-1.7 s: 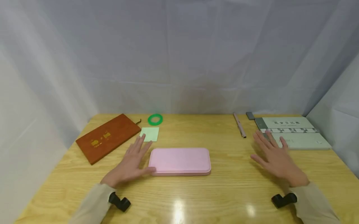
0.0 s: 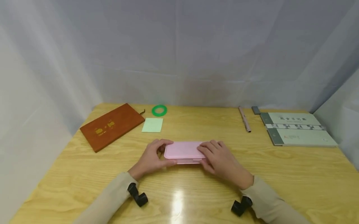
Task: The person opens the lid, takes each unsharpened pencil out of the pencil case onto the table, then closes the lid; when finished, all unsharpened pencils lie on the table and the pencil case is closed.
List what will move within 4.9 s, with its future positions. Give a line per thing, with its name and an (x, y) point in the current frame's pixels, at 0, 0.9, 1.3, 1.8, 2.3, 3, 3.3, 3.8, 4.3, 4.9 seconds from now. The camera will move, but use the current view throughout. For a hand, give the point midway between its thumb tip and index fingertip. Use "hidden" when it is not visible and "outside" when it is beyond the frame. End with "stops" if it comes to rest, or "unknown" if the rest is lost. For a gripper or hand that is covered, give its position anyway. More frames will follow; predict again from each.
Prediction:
dark blue pencil: hidden hidden hidden hidden hidden hidden hidden (209, 149) (254, 157) (254, 153)
right hand: (193, 152) (194, 152) (196, 137) (196, 118) (198, 139) (197, 150) (199, 148) (217, 150) (251, 155) (203, 150)

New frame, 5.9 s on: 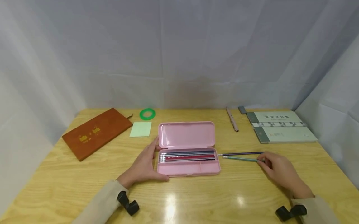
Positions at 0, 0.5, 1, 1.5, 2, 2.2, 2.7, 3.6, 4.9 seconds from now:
green pencil: (248, 160) (243, 156) stops
red pencil: hidden hidden hidden (186, 157) (186, 157) (185, 157) (186, 156) (245, 159) (246, 159)
right hand: (249, 160) (227, 154) (200, 151) (192, 153) (192, 154) (191, 154) (192, 154) (249, 157) (196, 153)

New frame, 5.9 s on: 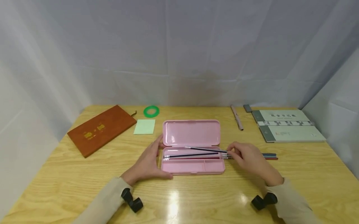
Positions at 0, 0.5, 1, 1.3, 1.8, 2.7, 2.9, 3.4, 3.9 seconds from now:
dark blue pencil: (211, 150) (251, 162) stops
dark blue pencil: (191, 155) (191, 155) (191, 155) (191, 155) (191, 155) (194, 154) (207, 154) (249, 160) (252, 164)
right hand: (221, 151) (259, 162) (253, 157) (238, 154) (206, 151) (199, 151) (211, 152) (249, 159) (252, 161)

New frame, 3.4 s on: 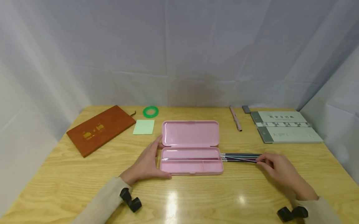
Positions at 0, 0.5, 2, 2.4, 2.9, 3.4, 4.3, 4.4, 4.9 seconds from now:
red pencil: (248, 159) (248, 159) (248, 159) (248, 159) (248, 159) (248, 159) (243, 155) (242, 155) (251, 153)
dark blue pencil: (247, 162) (247, 162) (247, 162) (247, 162) (247, 162) (247, 162) (244, 158) (243, 158) (251, 155)
dark blue pencil: (247, 160) (250, 164) (250, 162) (250, 162) (250, 162) (250, 162) (244, 159) (243, 159) (255, 157)
red pencil: (190, 159) (190, 159) (189, 155) (199, 152) (243, 161) (249, 166) (241, 162) (240, 162) (259, 160)
right hand: (248, 160) (250, 162) (189, 153) (202, 152) (241, 162) (249, 164) (233, 157) (232, 157) (213, 150)

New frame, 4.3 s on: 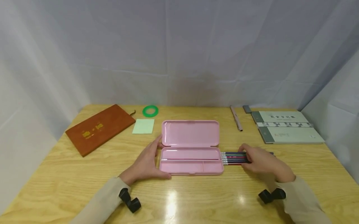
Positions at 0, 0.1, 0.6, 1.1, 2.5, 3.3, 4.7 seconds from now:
red pencil: (242, 164) (241, 164) (250, 161) stops
dark blue pencil: hidden hidden hidden hidden (189, 155) (254, 165) (253, 163)
right hand: (233, 157) (233, 157) (213, 150) (195, 153) (193, 153) (254, 165) (211, 153)

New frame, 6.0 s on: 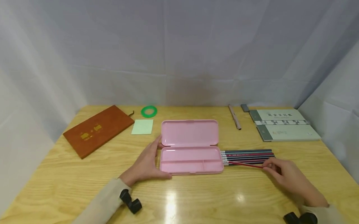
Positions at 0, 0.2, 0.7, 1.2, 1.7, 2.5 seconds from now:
pink pencil case: (191, 151) (191, 150) (191, 150) (191, 150) (191, 150) (191, 159)
red pencil: (251, 166) (254, 168) (251, 167) (273, 167) stops
right hand: (254, 166) (258, 168) (257, 166) (235, 158) (213, 127) (207, 159)

